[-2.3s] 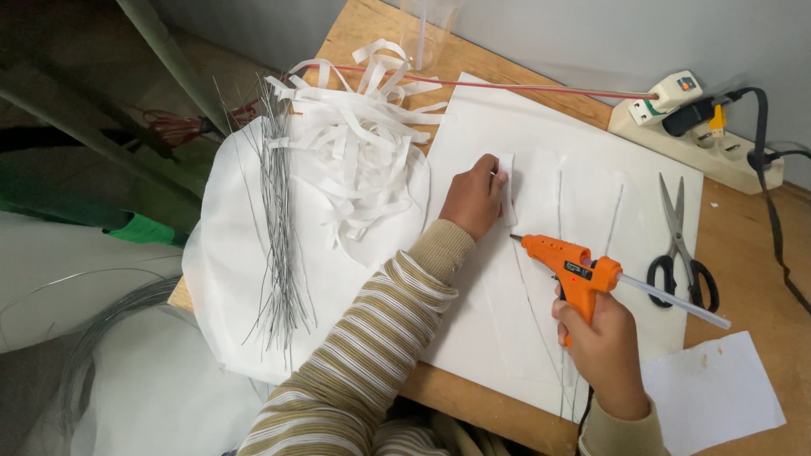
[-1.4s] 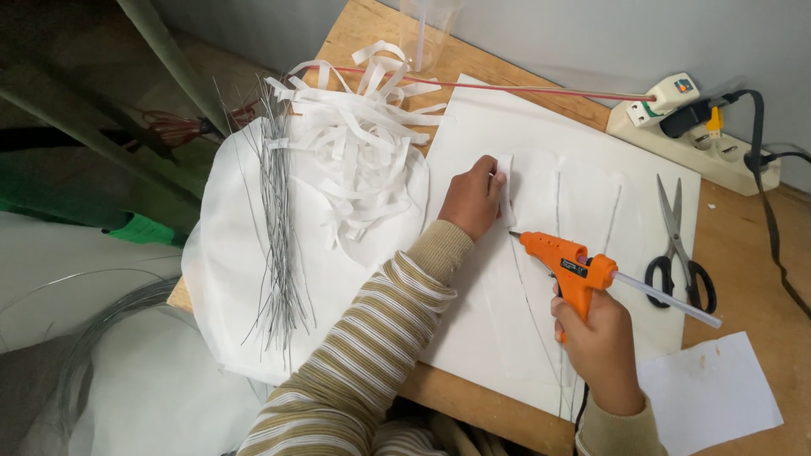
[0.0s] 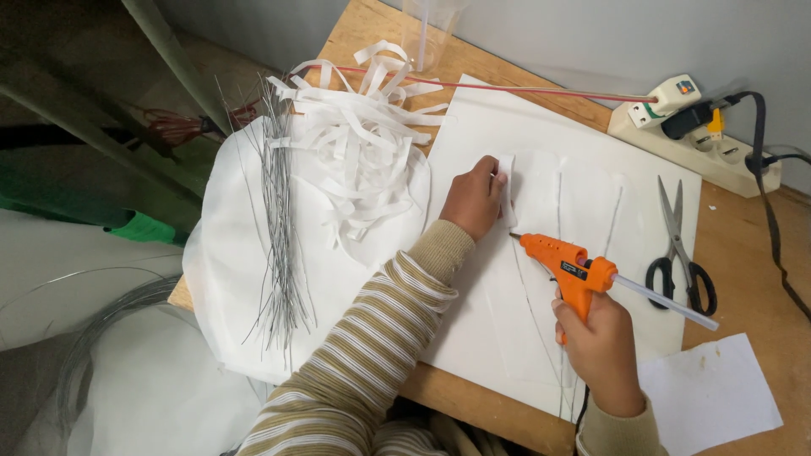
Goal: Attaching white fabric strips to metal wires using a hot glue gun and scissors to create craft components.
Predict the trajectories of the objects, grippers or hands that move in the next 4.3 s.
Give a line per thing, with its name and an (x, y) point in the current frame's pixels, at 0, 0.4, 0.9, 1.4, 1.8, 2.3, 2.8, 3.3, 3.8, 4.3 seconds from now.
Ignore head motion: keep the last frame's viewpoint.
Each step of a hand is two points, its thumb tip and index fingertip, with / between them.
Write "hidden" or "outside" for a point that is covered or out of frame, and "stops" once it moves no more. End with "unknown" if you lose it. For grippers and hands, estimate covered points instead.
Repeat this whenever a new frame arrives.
orange hot glue gun: (570, 269) (574, 277) (572, 276) (575, 280) (572, 281) (575, 284) (575, 287) (579, 295) stops
right hand: (562, 304)/(555, 311) (565, 312)/(556, 316) (565, 311)/(554, 318) (567, 317)/(557, 316) (565, 317)/(555, 320) (568, 321)/(559, 332) (568, 323)/(559, 335) (571, 329)/(560, 338) (569, 329)/(558, 335) (576, 334)/(553, 326)

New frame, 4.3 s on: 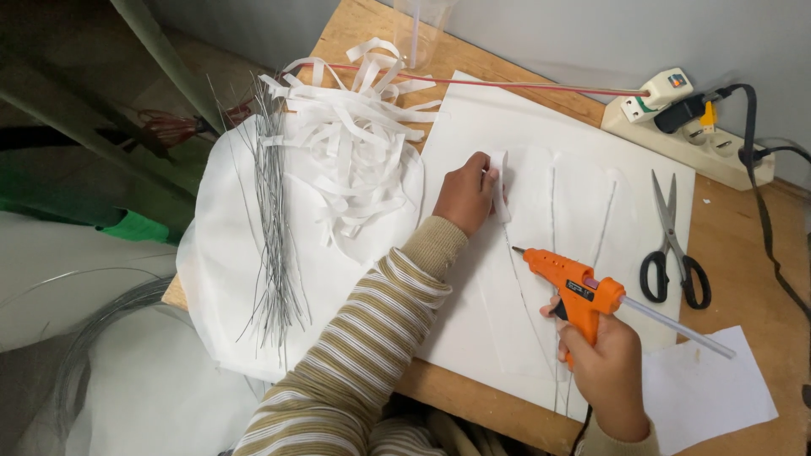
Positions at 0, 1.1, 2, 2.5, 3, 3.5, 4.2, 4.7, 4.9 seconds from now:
orange hot glue gun: (577, 286) (575, 290) (611, 330) (667, 363) (741, 409) stops
white fabric strip: (499, 185) (500, 184) (499, 185) (505, 188) (510, 197) (512, 199) (507, 243) (508, 255) (505, 256)
left hand: (490, 172)/(489, 180) (490, 171)/(489, 180) (491, 171)/(490, 180) (501, 178)/(502, 183) (516, 180)/(512, 189) (507, 172)/(516, 181) (495, 206)/(501, 196) (494, 206)/(490, 198) (496, 208)/(487, 197)
right hand: (569, 328)/(547, 320) (564, 328)/(552, 329) (595, 363)/(591, 343) unknown

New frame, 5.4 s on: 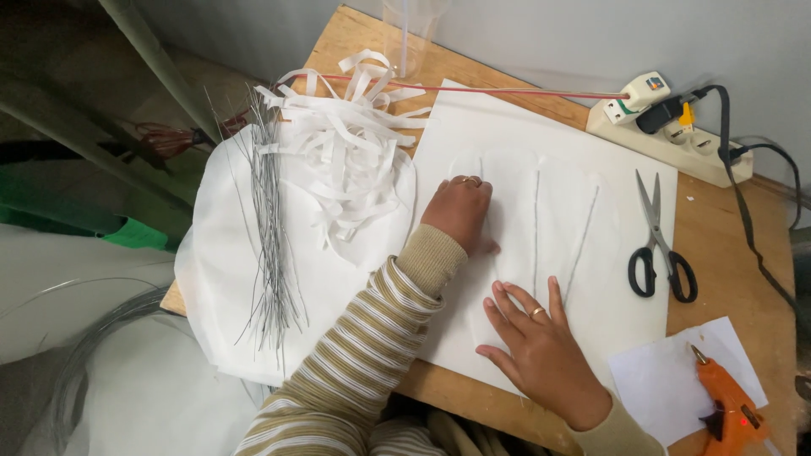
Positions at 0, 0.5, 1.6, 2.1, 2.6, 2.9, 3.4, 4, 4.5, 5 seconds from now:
white fabric strip: (495, 260) (498, 263) (496, 261) (496, 261) (498, 260) (500, 260) (502, 255) (509, 247) (515, 255) (517, 264)
sheer white fabric panel with wires: (535, 251) (535, 251) (535, 251) (535, 251) (535, 251) (535, 251) (535, 251) (548, 240) (555, 251) (557, 253)
left hand: (497, 252)/(482, 204) (488, 251)/(485, 200) (491, 296)/(498, 190) (492, 295)/(495, 185) (495, 292)/(496, 184) (489, 294)/(496, 181) (499, 291)/(500, 183) (520, 263)/(514, 186) (521, 248)/(510, 244) (507, 282)/(522, 277)
right hand: (477, 348)/(486, 305) (529, 254)/(500, 238) (513, 273)/(499, 208) (517, 285)/(514, 227) (535, 299)/(511, 239) (522, 264)/(512, 207) (524, 296)/(517, 235) (563, 310)/(559, 271) (567, 372)/(567, 366) (540, 367)/(539, 359)

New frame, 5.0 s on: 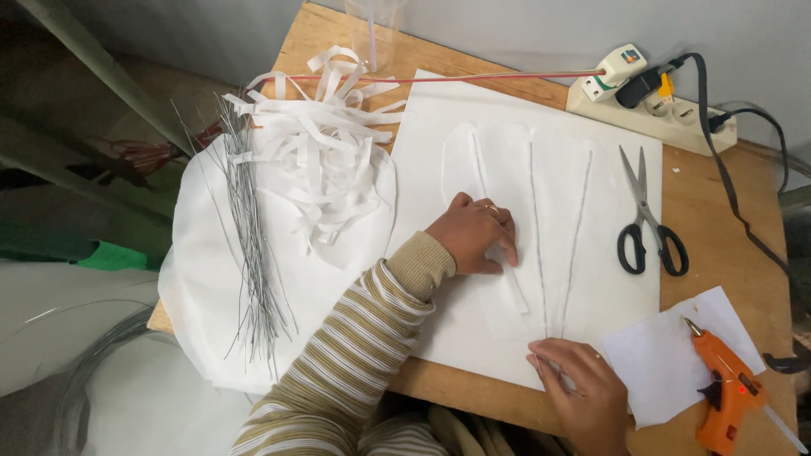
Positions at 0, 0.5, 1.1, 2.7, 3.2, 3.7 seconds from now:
orange hot glue gun: (730, 374) (730, 374) (730, 374) (730, 374) (737, 373) (732, 405)
white fabric strip: (506, 253) (502, 228) (501, 221) (516, 217) (515, 212) (505, 207)
left hand: (497, 272)/(511, 265) (494, 219)/(501, 187) (502, 234)/(492, 181) (515, 202)/(498, 202) (510, 233)/(497, 230) (497, 215)/(491, 208)
right hand: (534, 356)/(533, 348) (534, 355)/(525, 344) (528, 364)/(519, 362) unknown

